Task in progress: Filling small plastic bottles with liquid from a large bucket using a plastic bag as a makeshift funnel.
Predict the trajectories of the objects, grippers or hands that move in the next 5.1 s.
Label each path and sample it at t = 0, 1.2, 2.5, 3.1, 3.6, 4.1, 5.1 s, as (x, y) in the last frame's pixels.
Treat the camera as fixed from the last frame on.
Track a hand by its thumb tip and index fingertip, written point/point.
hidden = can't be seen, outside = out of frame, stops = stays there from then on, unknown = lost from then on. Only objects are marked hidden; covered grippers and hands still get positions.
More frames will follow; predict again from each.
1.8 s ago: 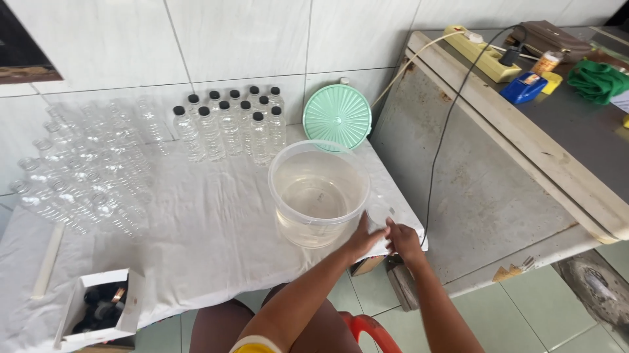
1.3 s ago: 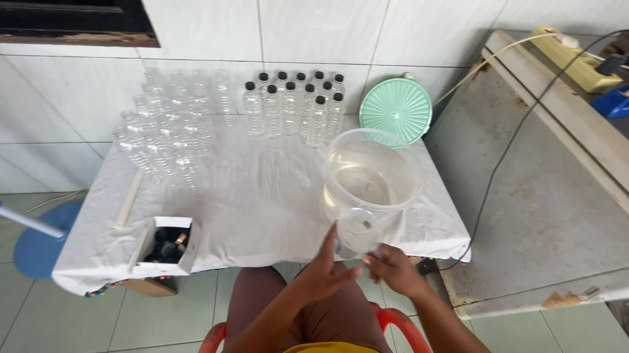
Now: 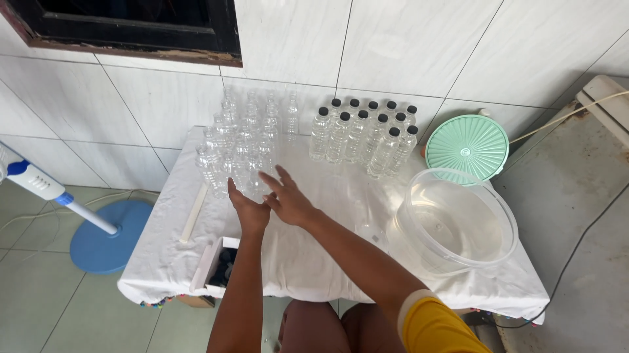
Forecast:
clear plastic measuring cup: (371, 222) (365, 241) (480, 201) (458, 206) (436, 198) (430, 199) (433, 208)
small clear plastic bottle: (253, 182) (328, 229) (387, 233) (391, 229) (390, 234) (392, 235) (395, 240)
left hand: (274, 194)/(229, 180) (345, 238)/(322, 216) (409, 248)/(393, 220) (412, 236)/(400, 216) (413, 242)/(398, 223) (414, 247)/(398, 225) (412, 254)/(402, 228)
right hand: (265, 197)/(259, 173) (366, 256)/(385, 244) (458, 212)/(465, 210) (445, 225)/(450, 220) (448, 205)/(452, 212) (434, 218)/(451, 217) (431, 229)/(451, 229)

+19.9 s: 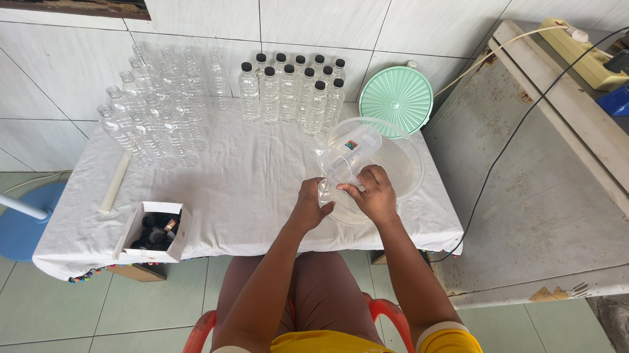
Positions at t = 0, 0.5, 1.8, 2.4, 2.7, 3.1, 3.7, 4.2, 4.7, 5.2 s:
clear plastic measuring cup: (349, 153) (348, 154) (357, 151) (368, 155) (367, 156) (367, 160) (350, 151) (347, 156) stops
right hand: (341, 184)/(360, 181) (340, 185)/(358, 181) (349, 172)/(369, 169) (354, 171)/(367, 164) (355, 175)/(363, 171) (352, 174)/(361, 174) (358, 164)/(369, 169) (352, 173)/(366, 174) (349, 177)/(363, 177) (348, 178)/(362, 177)

